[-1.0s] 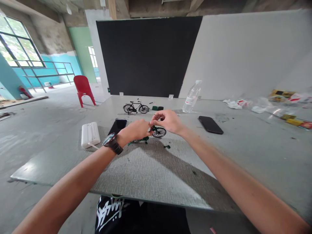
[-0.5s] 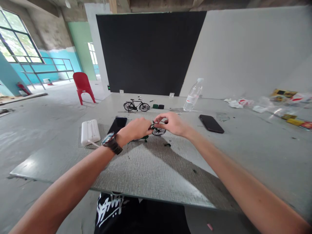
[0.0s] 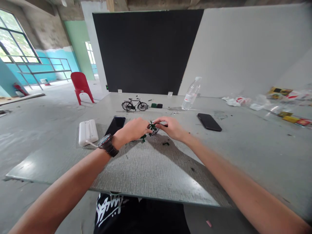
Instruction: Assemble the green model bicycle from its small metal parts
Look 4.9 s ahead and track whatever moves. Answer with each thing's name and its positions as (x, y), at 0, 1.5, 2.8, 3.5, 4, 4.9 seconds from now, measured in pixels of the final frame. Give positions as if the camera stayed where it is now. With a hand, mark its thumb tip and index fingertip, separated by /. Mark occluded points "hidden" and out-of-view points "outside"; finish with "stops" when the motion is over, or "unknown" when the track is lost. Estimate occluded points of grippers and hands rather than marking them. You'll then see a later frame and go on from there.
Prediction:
green model bicycle: (148, 132) (148, 131) (146, 131) (141, 134) stops
small black screwdriver: (162, 124) (161, 123) (160, 130) (160, 129) (159, 129) (156, 127)
left hand: (151, 131)/(145, 130) (155, 132)/(149, 126) (152, 131)/(152, 117) (150, 122)/(154, 118) (150, 122)/(155, 117) (147, 125)/(151, 118)
right hand: (154, 124)/(152, 124) (150, 123)/(149, 121) (152, 129)/(154, 127) (149, 129)/(155, 125) (149, 129)/(152, 117) (147, 133)/(149, 120)

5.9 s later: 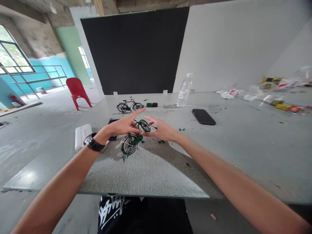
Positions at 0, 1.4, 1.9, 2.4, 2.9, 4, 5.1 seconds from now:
green model bicycle: (136, 136) (145, 130) stops
right hand: (143, 135)/(142, 117) (148, 132)/(150, 129) (149, 125)/(150, 125) (150, 134)/(147, 121) stops

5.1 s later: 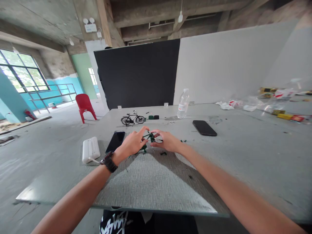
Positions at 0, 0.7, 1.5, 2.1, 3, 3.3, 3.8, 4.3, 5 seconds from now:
small black screwdriver: (159, 140) (159, 140) (174, 127) hidden hidden hidden hidden (156, 137) (160, 139)
right hand: (150, 145)/(150, 132) (150, 145)/(150, 133) (170, 128)/(169, 130) (162, 136)/(159, 136) (164, 132)/(161, 133) (165, 134)/(161, 134) (157, 137)/(152, 135) (155, 136)/(154, 139) (160, 141)/(158, 141)

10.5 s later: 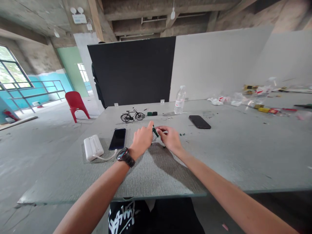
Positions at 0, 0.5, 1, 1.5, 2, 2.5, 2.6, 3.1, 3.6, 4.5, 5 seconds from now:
small black screwdriver: (163, 132) (163, 132) (163, 132) (163, 133) (162, 133) (162, 133) (163, 133) (163, 134) (162, 134) (162, 138) (164, 140)
right hand: (156, 128)/(155, 130) (155, 128)/(154, 130) (156, 129)/(155, 130) (157, 129)/(158, 129) (155, 130)/(159, 128) (155, 130)/(158, 129) (156, 130)/(159, 128) (155, 131)/(158, 130) (154, 130)/(157, 133) (155, 129)/(160, 135) (156, 131)/(159, 136)

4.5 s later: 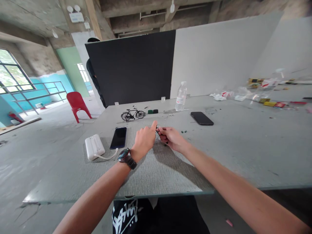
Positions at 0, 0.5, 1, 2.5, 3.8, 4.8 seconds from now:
green model bicycle: (157, 132) (157, 132) (158, 132) (150, 133) (147, 133) (155, 137)
small black screwdriver: (163, 136) (165, 138) (165, 135) (163, 128) (169, 133) (171, 123)
small dark green bicycle part: (166, 145) (166, 145) (166, 145) (166, 145) (165, 138) (164, 126)
left hand: (153, 132)/(154, 126) (154, 132)/(155, 127) (153, 133)/(156, 127) (150, 131)/(148, 133) (146, 140)/(146, 134) (152, 137)/(156, 137)
right hand: (156, 127)/(161, 132) (157, 129)/(161, 134) (156, 128)/(160, 131) (157, 129)/(158, 127) (164, 138)/(164, 137) (163, 124)/(164, 122)

